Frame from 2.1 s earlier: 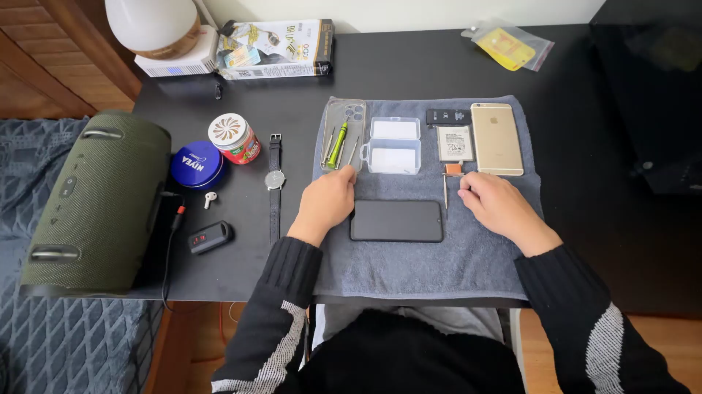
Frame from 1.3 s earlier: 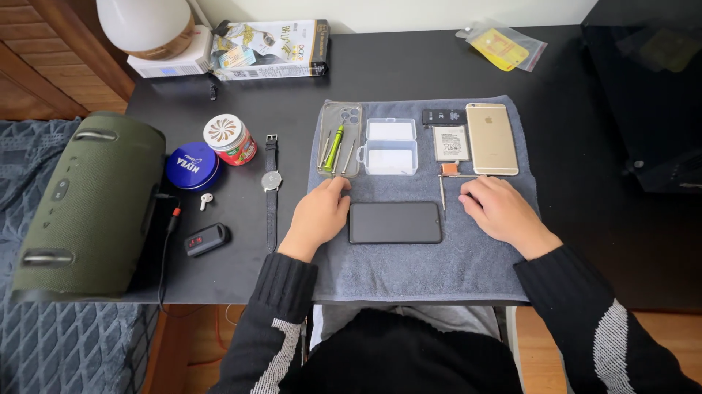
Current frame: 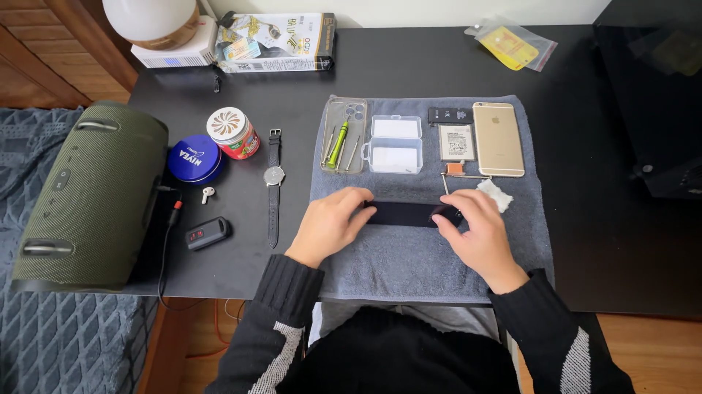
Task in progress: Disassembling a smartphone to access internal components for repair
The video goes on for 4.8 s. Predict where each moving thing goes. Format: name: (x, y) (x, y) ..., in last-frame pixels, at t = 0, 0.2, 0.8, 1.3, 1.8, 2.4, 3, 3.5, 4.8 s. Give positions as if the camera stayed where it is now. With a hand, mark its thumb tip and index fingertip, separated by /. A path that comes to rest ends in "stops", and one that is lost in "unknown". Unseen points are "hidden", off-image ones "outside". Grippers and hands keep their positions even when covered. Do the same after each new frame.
black OPPO smartphone: (408, 213) (407, 215) (410, 216) (409, 218) (410, 218) (416, 207) (399, 210) (400, 215) (424, 220)
left hand: (371, 210)/(371, 201) (379, 214)/(372, 202) (383, 220)/(380, 203) (385, 221)/(379, 203) (386, 218)/(379, 196) (399, 208)/(366, 177) (424, 234)/(378, 159) (379, 201)/(369, 160) (413, 228)/(408, 216)
right hand: (437, 215)/(442, 200) (438, 215)/(443, 201) (433, 224)/(441, 208) (433, 225)/(437, 214) (434, 226)/(437, 215) (438, 222)/(444, 215) (408, 271)/(409, 233) (411, 265)/(414, 248) (427, 242)/(426, 241)

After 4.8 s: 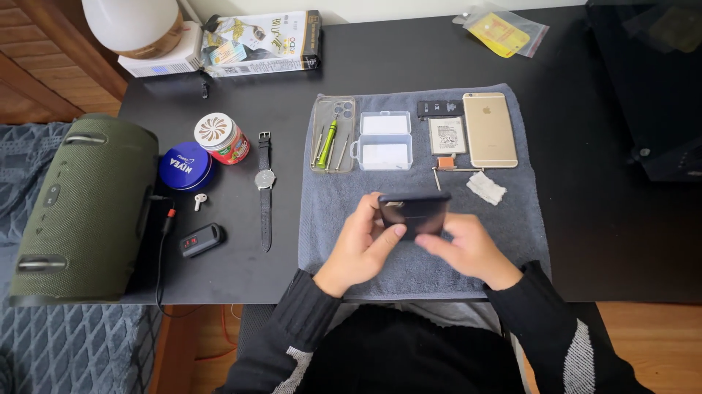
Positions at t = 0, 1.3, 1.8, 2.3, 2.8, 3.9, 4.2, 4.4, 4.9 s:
black OPPO smartphone: (414, 214) (392, 261) (393, 263) (395, 266) (393, 230) (391, 250) (405, 192) (389, 202) (393, 210)
dark phone back cover: (414, 217) (392, 261) (393, 263) (395, 266) (393, 230) hidden hidden hidden hidden
left hand: (400, 224)/(395, 212) (402, 210)/(408, 196) (404, 210)/(411, 193) (407, 213)/(413, 195) (365, 198)/(363, 193) (402, 212)/(416, 213) (347, 186)/(393, 191) (388, 197)/(381, 186) (380, 198)/(373, 180)
right hand: (418, 237)/(416, 235) (419, 241)/(424, 232) (425, 235)/(441, 231) (431, 231)/(440, 228) (406, 253)/(402, 235) (417, 243)/(419, 218) (438, 210)/(452, 195) (423, 239)/(423, 202) (418, 251)/(409, 203)

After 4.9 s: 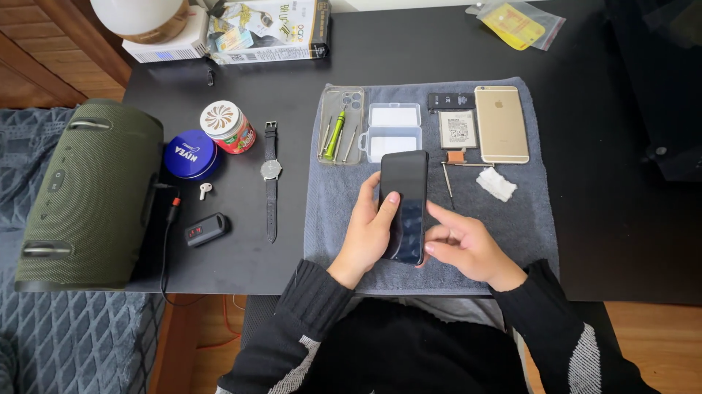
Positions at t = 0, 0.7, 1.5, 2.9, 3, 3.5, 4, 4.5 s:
left hand: (390, 194)/(382, 175) (393, 198)/(376, 171) (393, 200)/(369, 168) (382, 199)/(381, 179) (381, 197)/(378, 176) (384, 199)/(368, 171) stops

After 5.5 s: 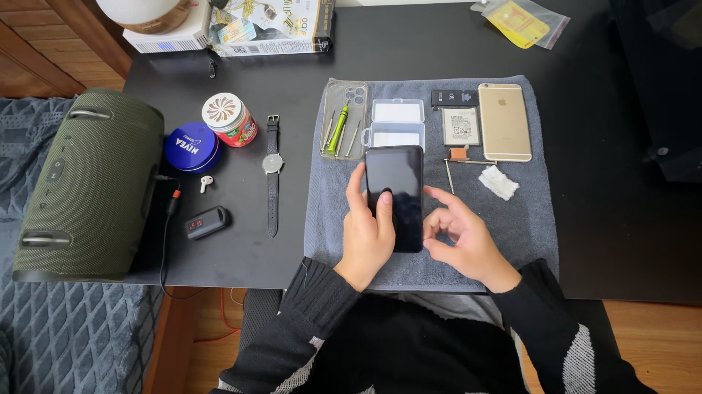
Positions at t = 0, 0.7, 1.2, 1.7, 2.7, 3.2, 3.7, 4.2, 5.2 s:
black OPPO smartphone: (395, 198) (403, 203) (406, 205) (408, 205) (388, 191) (392, 223) (388, 224) (399, 215) (406, 228)
SIM card tray: hidden hidden hidden hidden (428, 232) (433, 156) (405, 138) stops
left hand: (383, 197)/(360, 166) (392, 207)/(368, 176) (395, 206)/(372, 176) (398, 207)/(375, 174) (381, 191)/(359, 157) (384, 215)/(375, 188) (400, 238)/(373, 200) (390, 245)/(380, 207) (409, 240)/(419, 212)
right hand: (426, 246)/(427, 186) (427, 248)/(427, 200) (427, 246)/(420, 209) (428, 243)/(427, 199) (440, 239)/(429, 217) (443, 159)/(440, 157) (427, 142)/(420, 133) (441, 219)/(433, 200) (441, 230)/(430, 215)

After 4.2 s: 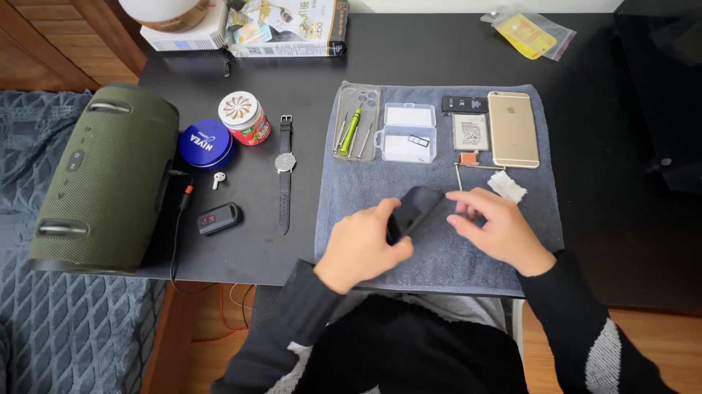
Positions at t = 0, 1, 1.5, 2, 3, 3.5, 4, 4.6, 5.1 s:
black OPPO smartphone: (414, 214) (420, 227) (422, 262) (421, 274) (418, 274) (416, 276) (417, 272) (409, 252) (415, 243)
left hand: (404, 244)/(394, 206) (423, 239)/(435, 212) (424, 230)/(419, 188) (433, 234)/(439, 209) (435, 230)/(444, 203) (436, 235)/(450, 213) (436, 235)/(444, 210) (411, 206)/(414, 185) (445, 244)/(412, 179)
right hand: (453, 221)/(446, 201) (456, 230)/(444, 216) (459, 236)/(446, 210) (463, 245)/(448, 205) (462, 247)/(448, 204) (458, 251)/(445, 214) (454, 252)/(444, 202) (430, 283)/(440, 211) (435, 268)/(451, 199)

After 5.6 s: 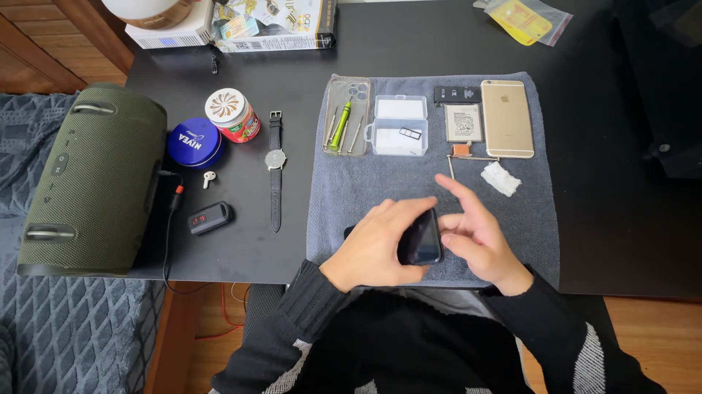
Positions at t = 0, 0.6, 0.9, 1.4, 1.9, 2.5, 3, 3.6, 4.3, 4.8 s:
black OPPO smartphone: (408, 239) (400, 250) (396, 251) (415, 241) (420, 217) (410, 219) (415, 224) (407, 224) stops
dark phone back cover: hidden hidden hidden hidden (420, 217) (410, 219) (415, 224) (407, 223) (406, 221) (361, 180)
left hand: (421, 268)/(437, 198) (419, 280)/(443, 216) (423, 281)/(446, 223) (443, 278)/(411, 200) (404, 248)/(400, 184) (400, 258)/(387, 221) (416, 287)/(405, 244) (430, 271)/(421, 225) (420, 256)/(431, 246) (339, 201)/(348, 166)
right hand: (447, 238)/(443, 181) (451, 245)/(441, 182) (453, 242)/(438, 186) (434, 269)/(430, 208) (435, 250)/(426, 190) (430, 242)/(424, 216) (442, 218)/(425, 202) (442, 261)/(425, 217) (425, 255)/(415, 206) (422, 265)/(418, 192)

